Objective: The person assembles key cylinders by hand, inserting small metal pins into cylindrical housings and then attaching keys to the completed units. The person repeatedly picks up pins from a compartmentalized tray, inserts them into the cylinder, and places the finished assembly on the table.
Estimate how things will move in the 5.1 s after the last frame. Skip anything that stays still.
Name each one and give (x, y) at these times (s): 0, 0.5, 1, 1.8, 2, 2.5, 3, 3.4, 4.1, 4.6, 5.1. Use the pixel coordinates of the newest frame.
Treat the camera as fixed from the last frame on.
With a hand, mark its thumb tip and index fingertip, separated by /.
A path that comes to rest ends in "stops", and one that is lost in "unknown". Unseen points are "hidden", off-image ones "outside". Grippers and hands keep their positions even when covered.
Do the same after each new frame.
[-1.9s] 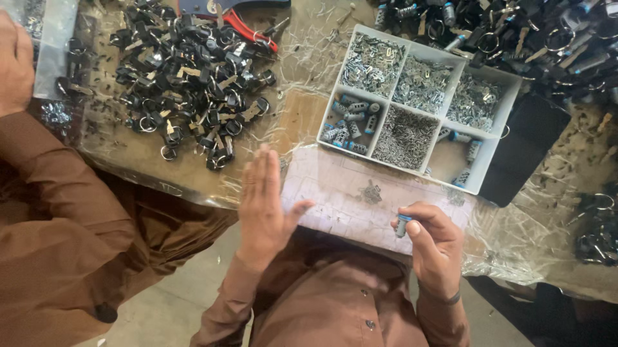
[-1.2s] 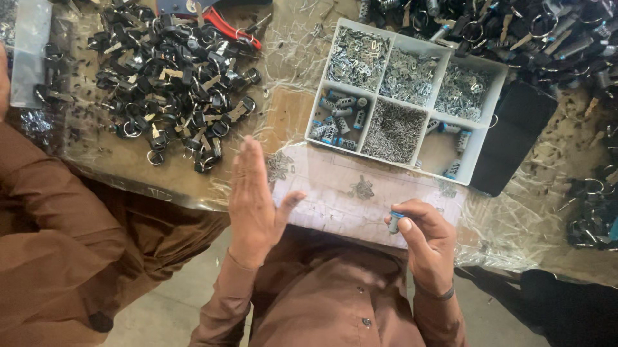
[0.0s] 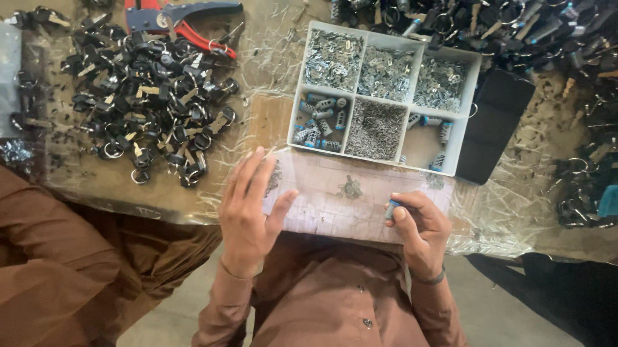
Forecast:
grey lock cylinder with blue end: (391, 210) (393, 210) (382, 187) (360, 140) (360, 139) (367, 145) (370, 148) (373, 148) (365, 145) (366, 143) (370, 145)
left hand: (294, 190)/(269, 158) (293, 201)/(300, 190) (362, 221)/(374, 202) (365, 153)/(361, 127) (367, 154)/(361, 123) (368, 157)/(361, 129) (370, 159)/(362, 133) (371, 161)/(370, 135) (367, 156)/(365, 130) stops
right hand: (397, 208)/(394, 197) (395, 216)/(397, 205) (376, 215)/(385, 206) (372, 133)/(373, 123) (388, 134)/(394, 125) (381, 150)/(383, 143) (381, 147)/(380, 145) (385, 148)/(385, 145) (383, 133)/(391, 119) (378, 129)/(381, 120) (382, 146)/(382, 144)

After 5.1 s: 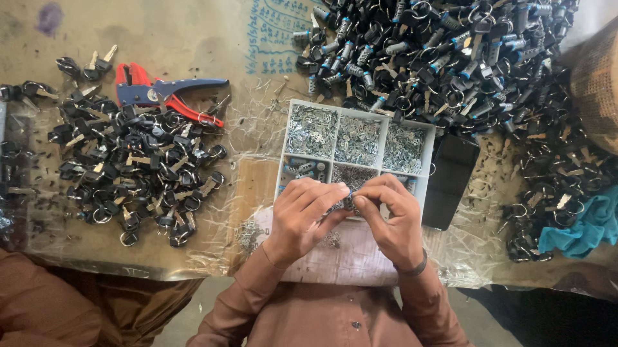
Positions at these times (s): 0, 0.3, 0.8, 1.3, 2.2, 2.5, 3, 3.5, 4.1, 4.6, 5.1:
grey lock cylinder with blue end: (348, 200) (347, 202) (348, 203) (343, 202) (345, 202) (346, 204) (340, 198) (333, 192) (337, 196) (340, 198) (342, 201)
left hand: (347, 212)/(343, 192) (345, 213)/(344, 192) (349, 214)/(342, 194) (345, 211)/(340, 191) (342, 209)/(343, 191) (340, 207)/(344, 189) (338, 200)/(336, 182) (339, 199)/(331, 178) (342, 200)/(334, 184) (338, 203)/(341, 188) (344, 205)/(336, 187)
right hand: (358, 199)/(357, 198) (355, 202)/(356, 199) (357, 201)/(357, 203) (354, 191)/(358, 178) (354, 205)/(355, 201) (352, 205)/(353, 197) (348, 206)/(358, 179) (353, 184)/(356, 178) (348, 198)/(351, 193) (350, 202)/(352, 197) (355, 181)/(355, 174)

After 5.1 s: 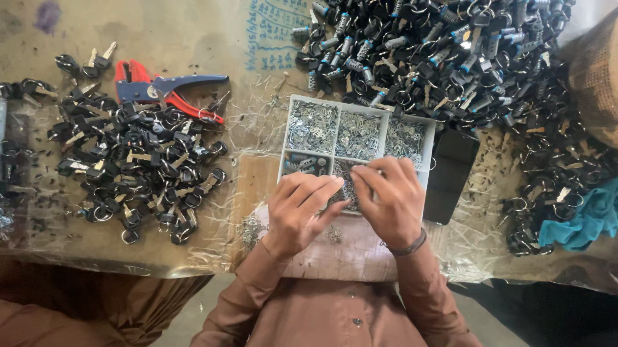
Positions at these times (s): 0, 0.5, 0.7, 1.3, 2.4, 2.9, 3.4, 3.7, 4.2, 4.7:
grey lock cylinder with blue end: (343, 196) (345, 198) (345, 199) (342, 199) (343, 201) (348, 205) (346, 204) (346, 206) (338, 213) (310, 202)
left hand: (345, 200)/(337, 182) (348, 204)/(339, 186) (349, 205)/(340, 187) (348, 203)/(340, 187) (347, 206)/(339, 187) (346, 204)/(344, 190) (345, 209)/(343, 191) (345, 208)/(344, 193) (345, 231)/(334, 205) (317, 215)/(303, 189)
right hand: (356, 176)/(356, 169) (353, 191)/(353, 186) (353, 192)/(352, 187) (357, 201)/(358, 196) (357, 201)/(355, 194) (355, 207)/(356, 200) (356, 209)/(357, 204) (352, 208)/(354, 204) (344, 222)/(344, 200) (507, 188)/(524, 180)

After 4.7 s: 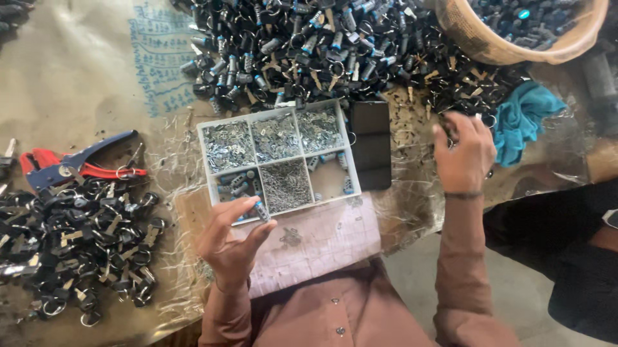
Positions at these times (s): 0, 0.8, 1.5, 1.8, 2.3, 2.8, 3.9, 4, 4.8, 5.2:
grey lock cylinder with blue end: (261, 210) (248, 201) (251, 215) (306, 262) (363, 270) (320, 256) (350, 269) (350, 270) (340, 273) (340, 274)
pair of black-headed keys on a ring: hidden (446, 140) (485, 197) (413, 207) (402, 199) stops
left hand: (274, 220)/(248, 200) (261, 209)/(236, 192) (266, 226)/(239, 208) (318, 274)/(293, 253) (366, 285)/(357, 261) (332, 267)/(313, 248) (356, 281)/(344, 259) (355, 283)/(344, 260) (345, 282)/(331, 262) (344, 283)/(334, 263)
right hand: (437, 128)/(447, 115) (426, 133)/(439, 132) (472, 188)/(470, 178) (395, 199)/(395, 194) (393, 268)/(389, 254) (339, 264)/(361, 216) (379, 263)/(379, 257) (393, 268)/(389, 263) (357, 272)/(351, 265) (350, 268)/(350, 264)

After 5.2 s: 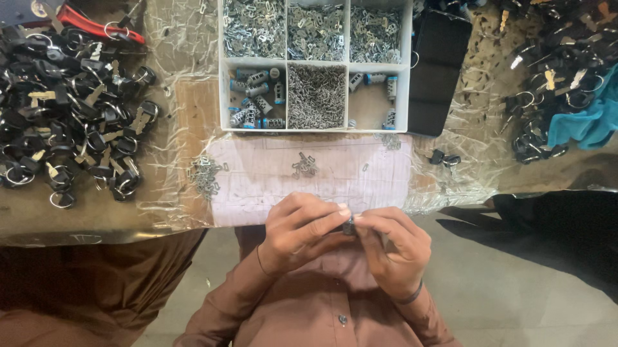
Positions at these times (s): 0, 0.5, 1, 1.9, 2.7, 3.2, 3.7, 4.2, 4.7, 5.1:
grey lock cylinder with blue end: (349, 225) (352, 227) (350, 228) (285, 211) (319, 222) (337, 232) (344, 232) (311, 221) (325, 226) (331, 229)
left hand: (349, 236)/(346, 211) (353, 239)/(347, 214) (353, 238)/(347, 214) (296, 228)/(277, 197) (325, 238)/(314, 207) (341, 247)/(334, 216) (346, 248)/(341, 216) (320, 236)/(305, 206) (330, 242)/(322, 211) (334, 246)/(326, 215)
right hand: (359, 221)/(362, 217) (363, 222)/(366, 222) (360, 222)/(362, 221) (305, 214)/(318, 171) (330, 219)/(337, 199) (363, 226)/(366, 223) (360, 224)/(370, 227) (326, 218)/(337, 184) (348, 237)/(352, 233) (344, 231)/(346, 224)

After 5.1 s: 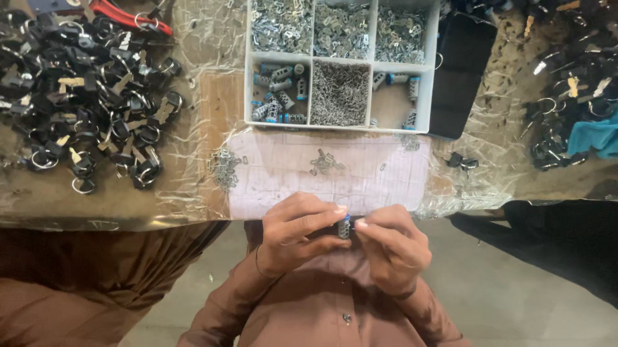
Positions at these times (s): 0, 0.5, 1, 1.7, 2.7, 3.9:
grey lock cylinder with blue end: (345, 227) (338, 220) (252, 225) (298, 222) (241, 213) (307, 220)
left hand: (347, 244)/(340, 213) (342, 232)/(342, 209) (269, 241)/(242, 216) (307, 238)/(289, 209) (261, 228)/(231, 203) (316, 237)/(298, 205)
right hand: (356, 230)/(360, 222) (360, 227)/(353, 220) (266, 204)/(269, 163) (323, 227)/(323, 225) (273, 205)/(265, 160) (327, 223)/(332, 221)

